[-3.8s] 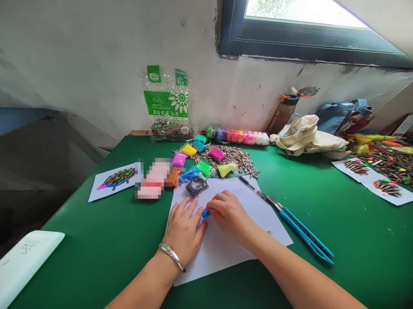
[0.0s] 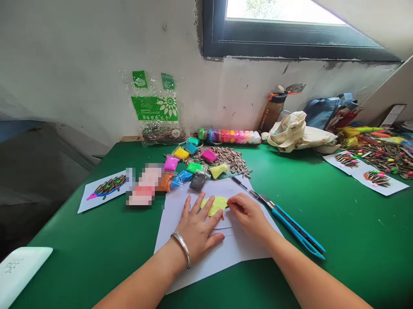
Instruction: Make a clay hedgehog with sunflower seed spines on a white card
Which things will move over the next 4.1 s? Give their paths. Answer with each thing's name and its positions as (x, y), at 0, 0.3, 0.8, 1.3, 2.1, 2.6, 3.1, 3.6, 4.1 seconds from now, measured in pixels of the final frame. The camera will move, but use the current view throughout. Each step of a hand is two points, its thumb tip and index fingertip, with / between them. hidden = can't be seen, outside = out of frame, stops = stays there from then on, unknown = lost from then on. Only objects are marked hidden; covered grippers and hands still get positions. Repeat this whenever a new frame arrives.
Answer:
sunflower seed: (226, 207) (228, 205) (228, 203) (215, 194) (220, 191) (228, 185) (216, 196) (204, 206) (204, 207)
left hand: (220, 235)/(224, 211) (224, 239)/(227, 210) (220, 235)/(219, 207) (209, 220)/(208, 204) (208, 221)/(208, 201) (212, 220)/(211, 200) (203, 213)/(208, 209) stops
right hand: (232, 205)/(227, 207) (232, 202)/(228, 206) (232, 200)/(228, 203) (219, 192)/(215, 196) (226, 189)/(221, 191) (231, 185)/(227, 184) (211, 202)/(206, 205) (209, 204)/(204, 207) (209, 205)/(206, 210)

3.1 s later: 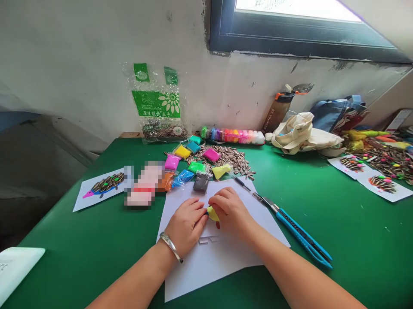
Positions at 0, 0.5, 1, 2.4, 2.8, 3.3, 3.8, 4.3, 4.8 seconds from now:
pale yellow clay packet: (220, 171) (220, 171) (220, 171) (220, 171) (220, 171) (220, 171) (220, 171) (220, 171) (210, 172)
black pen: (250, 191) (250, 191) (250, 191) (250, 191) (250, 191) (248, 190) (245, 183) (266, 191) (266, 191)
sunflower seed: (219, 197) (206, 208) stops
right hand: (214, 204)/(208, 206) (211, 206)/(206, 209) (211, 206)/(208, 211) (212, 216)/(214, 215) (210, 212)/(213, 215) (237, 185)/(234, 182) (251, 185)/(248, 186) (240, 177)/(236, 167) (218, 171)/(214, 168)

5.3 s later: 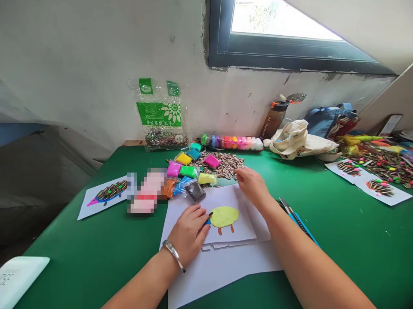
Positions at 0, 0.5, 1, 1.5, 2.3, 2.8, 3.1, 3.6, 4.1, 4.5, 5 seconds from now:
sunflower seed: hidden hidden (238, 173) (203, 214) (207, 215) (208, 216) (209, 214) (211, 215) stops
right hand: (238, 176)/(232, 173) (238, 180)/(236, 183) (239, 175)/(233, 173) (209, 215)/(201, 214) (211, 217)/(206, 211) (212, 216)/(206, 216) (215, 215)/(208, 215) (218, 215)/(213, 219) (214, 216)/(213, 220) (214, 216)/(213, 220) (214, 220)/(217, 224)

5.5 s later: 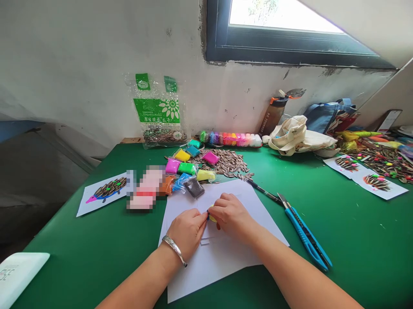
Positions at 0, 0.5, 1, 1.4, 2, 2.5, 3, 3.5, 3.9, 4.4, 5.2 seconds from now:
left hand: (205, 219)/(208, 220) (205, 218)/(209, 219) (205, 218)/(209, 218) (205, 219)/(209, 217) (204, 216)/(209, 211) (210, 214)/(211, 206) (208, 211)/(206, 226) (202, 216)/(206, 212) (204, 218)/(209, 212) (205, 219)/(210, 218) (206, 218)/(211, 218)
right hand: (213, 219)/(217, 221) (216, 210)/(219, 216) (214, 212)/(217, 217) (216, 207)/(214, 212) (216, 205)/(213, 209) (205, 218)/(205, 231) (211, 214)/(200, 216) (219, 211)/(214, 214) (219, 215)/(214, 223) (214, 212)/(210, 219) (213, 213)/(211, 220)

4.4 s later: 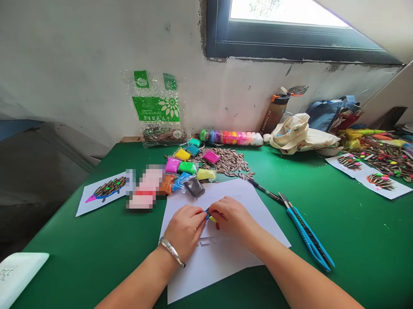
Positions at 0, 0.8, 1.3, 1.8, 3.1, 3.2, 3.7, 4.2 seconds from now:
sunflower seed: hidden hidden hidden hidden hidden hidden (218, 187) (204, 211)
left hand: (205, 219)/(210, 218) (206, 218)/(211, 218) (205, 219)/(211, 217) (206, 222)/(211, 220) (203, 218)/(209, 213) (202, 217)/(208, 212) (201, 213)/(205, 209) (203, 213)/(209, 215)
right hand: (214, 212)/(210, 218) (213, 213)/(212, 220) (217, 213)/(220, 223) (218, 213)/(219, 223) (242, 172)/(242, 176) (240, 173)/(239, 176) (225, 190)/(218, 188) (210, 216)/(202, 217)

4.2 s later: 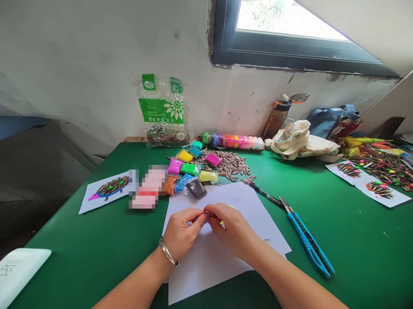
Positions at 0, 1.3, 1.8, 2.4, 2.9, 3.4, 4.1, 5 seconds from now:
sunflower seed: (206, 212) (213, 208) stops
right hand: (213, 218)/(204, 218) (215, 206)/(213, 209) (215, 211)/(212, 210) (214, 218)/(215, 212) (213, 228)/(216, 215) (218, 207)/(217, 212) (222, 201)/(218, 204) (246, 181)/(243, 183)

